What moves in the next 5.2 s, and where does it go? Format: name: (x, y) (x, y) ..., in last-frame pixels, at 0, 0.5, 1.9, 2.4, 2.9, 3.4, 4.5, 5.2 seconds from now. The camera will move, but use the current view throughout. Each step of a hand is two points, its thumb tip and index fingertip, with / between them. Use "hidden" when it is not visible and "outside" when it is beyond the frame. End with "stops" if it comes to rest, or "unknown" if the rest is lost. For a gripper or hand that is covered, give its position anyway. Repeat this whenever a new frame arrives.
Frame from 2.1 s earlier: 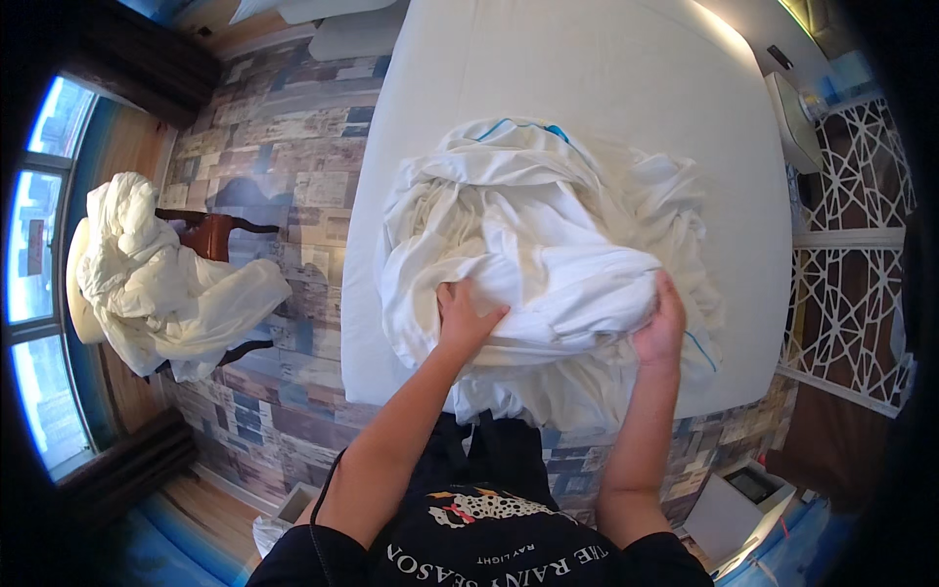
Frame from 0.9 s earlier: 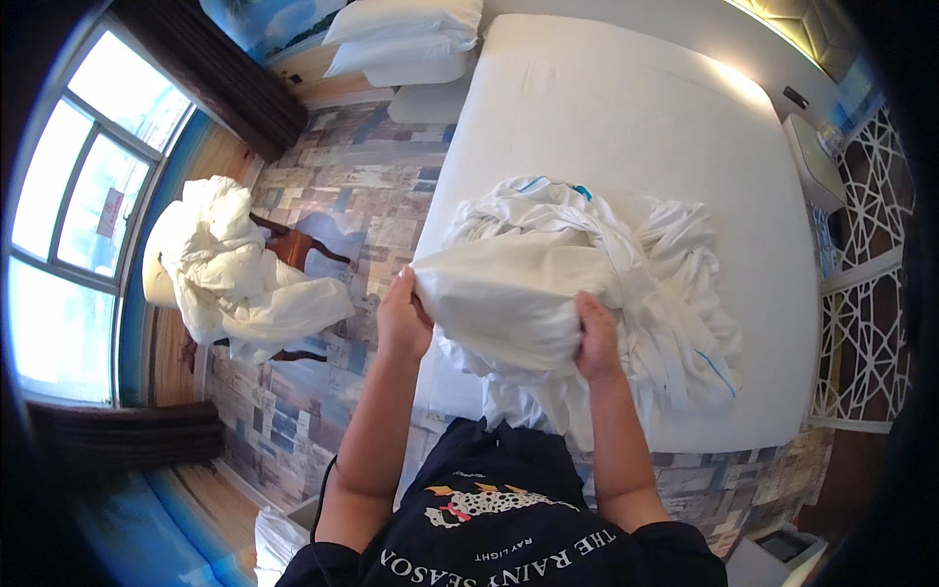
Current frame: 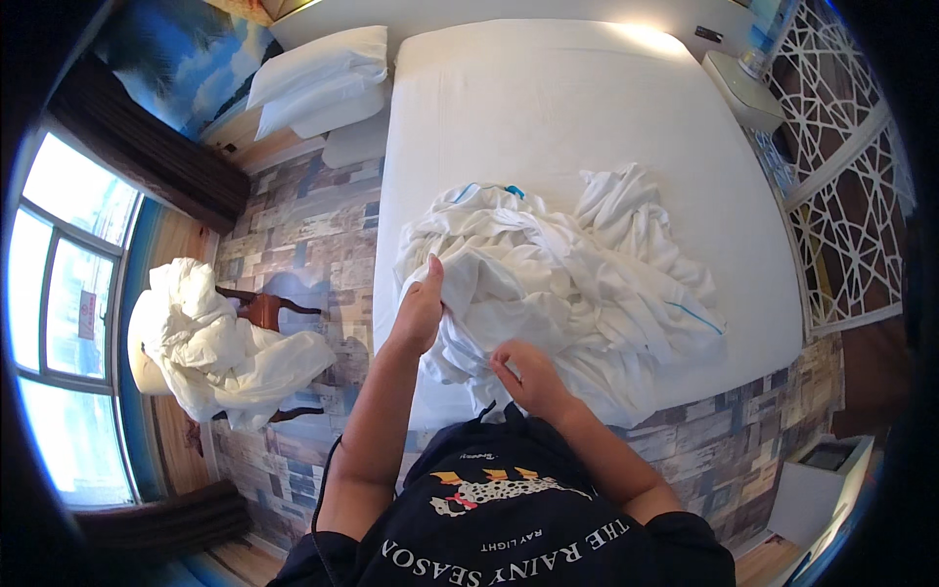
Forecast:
white duvet cover with blue trim: (536, 282) (528, 277) (524, 285) stops
left hand: (436, 257)/(466, 281) (415, 238)/(437, 262) (517, 314)/(524, 315) (541, 336)/(543, 343) (455, 298)/(486, 292) (500, 344)/(500, 343) (471, 301)/(504, 296) (511, 338)/(503, 346)
right hand: (496, 369)/(502, 358) (501, 387)/(505, 381) (568, 330)/(550, 327) (591, 341)/(565, 331) (587, 330)/(566, 322) (532, 363)/(521, 353) (504, 358)/(514, 353) (559, 367)/(566, 364)

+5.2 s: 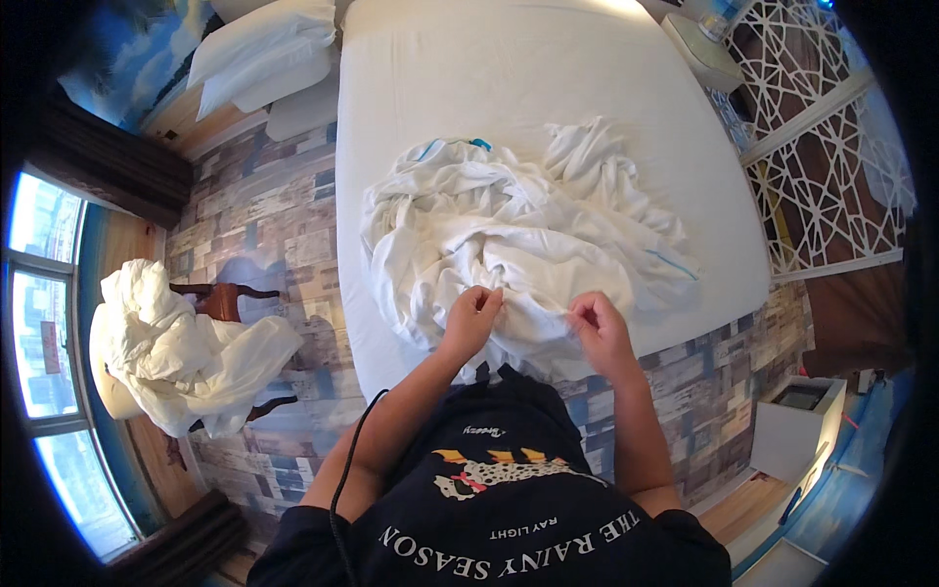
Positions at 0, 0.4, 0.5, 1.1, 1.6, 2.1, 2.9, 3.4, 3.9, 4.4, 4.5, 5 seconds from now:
left hand: (507, 297)/(497, 306) (523, 292)/(523, 303) (506, 273)/(513, 281) (495, 278)/(498, 293) (495, 324)/(487, 329) (492, 281)/(494, 297) (477, 277)/(487, 284) (517, 313)/(502, 305) (511, 304)/(504, 317) (498, 292)/(503, 301) (507, 298)/(508, 306) (484, 298)/(483, 309)
right hand: (568, 322)/(576, 318) (557, 334)/(564, 331) (556, 331)/(564, 330) (529, 294)/(531, 302) (587, 255)/(578, 259) (590, 269)/(582, 280) (521, 296)/(523, 286) (546, 285)/(546, 275) (555, 282)/(553, 295) (524, 288)/(530, 294) (528, 287)/(533, 294) (591, 279)/(582, 277)

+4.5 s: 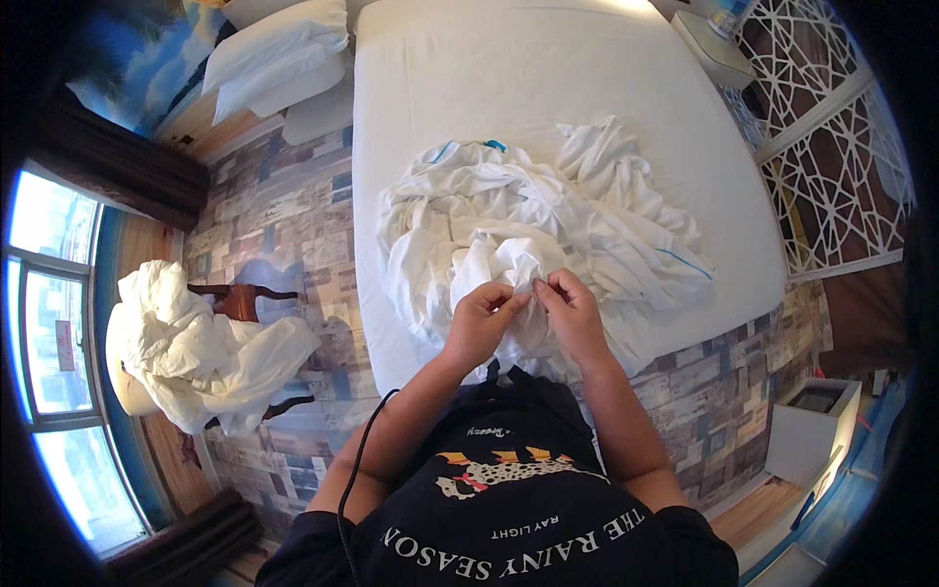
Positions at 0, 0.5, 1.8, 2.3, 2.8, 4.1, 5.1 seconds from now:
left hand: (518, 296)/(519, 304) (496, 296)/(495, 308) (530, 327)/(510, 310) (480, 277)/(494, 282) (474, 301)/(486, 296) (467, 214)/(469, 205) (555, 335)/(571, 318)
right hand: (538, 285)/(544, 292) (602, 276)/(593, 275) (578, 259)/(551, 254) (608, 263)/(588, 255) (537, 301)/(542, 292) (631, 329)/(638, 334) (617, 372)/(620, 371)

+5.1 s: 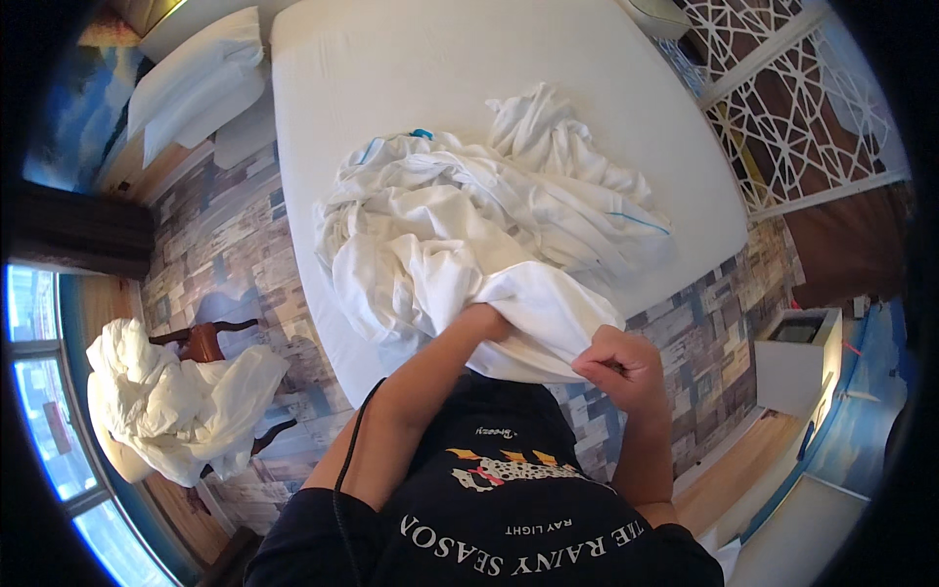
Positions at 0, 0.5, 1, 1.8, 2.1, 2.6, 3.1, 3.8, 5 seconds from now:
white duvet cover with blue trim: (477, 232) (479, 237) (463, 242) (441, 248) (449, 246) (454, 240) (463, 239) (453, 242) (453, 237)
left hand: (515, 322)/(529, 302) (506, 339)/(505, 311) (449, 308)/(447, 301) (338, 294)/(343, 307) (313, 301)/(321, 306) (465, 307)/(449, 270) (305, 272)/(320, 257) (403, 285)/(396, 275) (399, 285)/(435, 275)
right hand: (578, 367)/(581, 365) (594, 336)/(596, 334) (537, 309)/(542, 295) (557, 190)/(563, 208) (549, 214)/(560, 224) (452, 294)/(444, 273) (434, 299)/(429, 278) (487, 264)/(487, 260) (477, 289)/(489, 278)

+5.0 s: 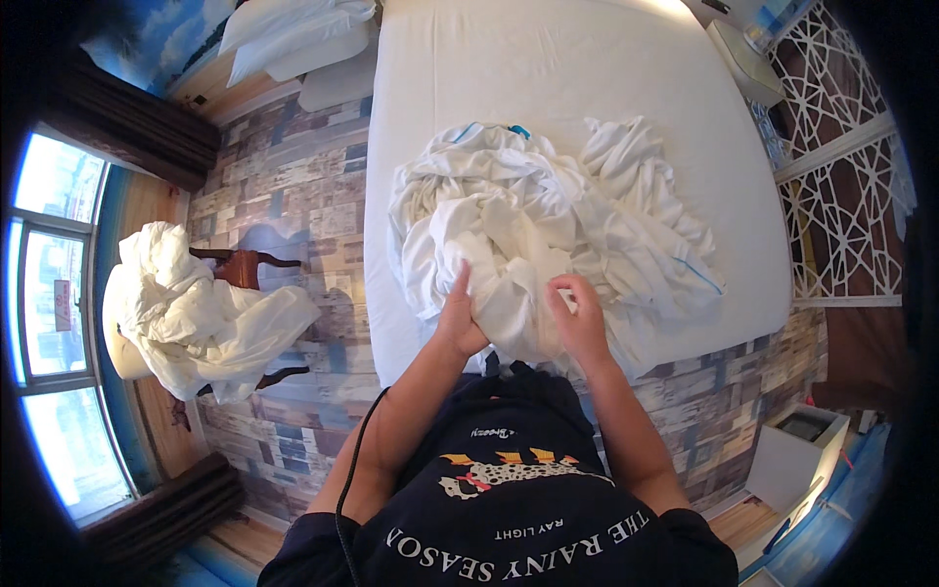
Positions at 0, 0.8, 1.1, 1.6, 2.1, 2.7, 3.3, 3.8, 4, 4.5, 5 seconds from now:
left hand: (474, 265)/(510, 267) (507, 298)/(496, 295) (517, 281)/(517, 293) (493, 271)/(501, 276) (502, 294)/(497, 304) (502, 284)/(503, 287) (480, 273)/(493, 273) (511, 285)/(504, 290) (510, 293)/(501, 299) (482, 282)/(501, 274) (521, 288)/(510, 288)
right hand: (549, 290)/(560, 284) (571, 286)/(564, 295) (574, 298)/(570, 306) (534, 280)/(534, 289) (533, 286)/(533, 295) (564, 294)/(568, 302) (526, 291)/(533, 290) (534, 283)/(535, 286) (553, 276)/(557, 278) (537, 295)/(532, 299) (541, 281)/(540, 286)

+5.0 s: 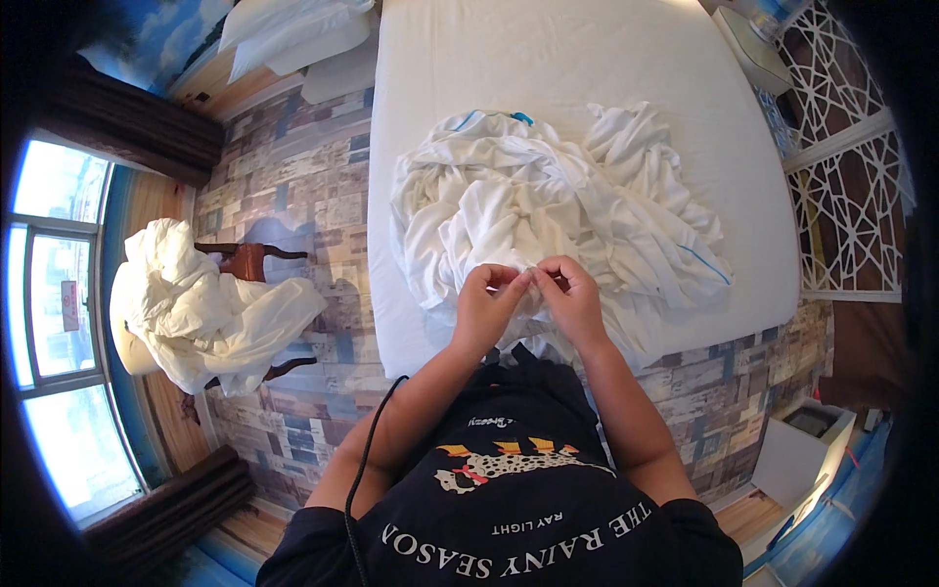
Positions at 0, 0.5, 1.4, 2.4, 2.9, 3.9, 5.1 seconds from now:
white duvet cover with blue trim: (541, 223) (544, 222) (543, 220) (569, 223) (558, 226) (576, 237) (553, 232)
left hand: (521, 277)/(510, 277) (502, 272)/(515, 274) (511, 264)/(515, 273) (502, 238)/(504, 228) (223, 215)/(226, 196) (465, 236)/(462, 227) (399, 329)/(391, 321)
right hand: (540, 270)/(541, 275) (540, 272)/(535, 276) (549, 292)/(556, 288) (565, 273)/(574, 261) (489, 307)/(493, 287) (525, 281)/(531, 272) (492, 325)/(501, 307)

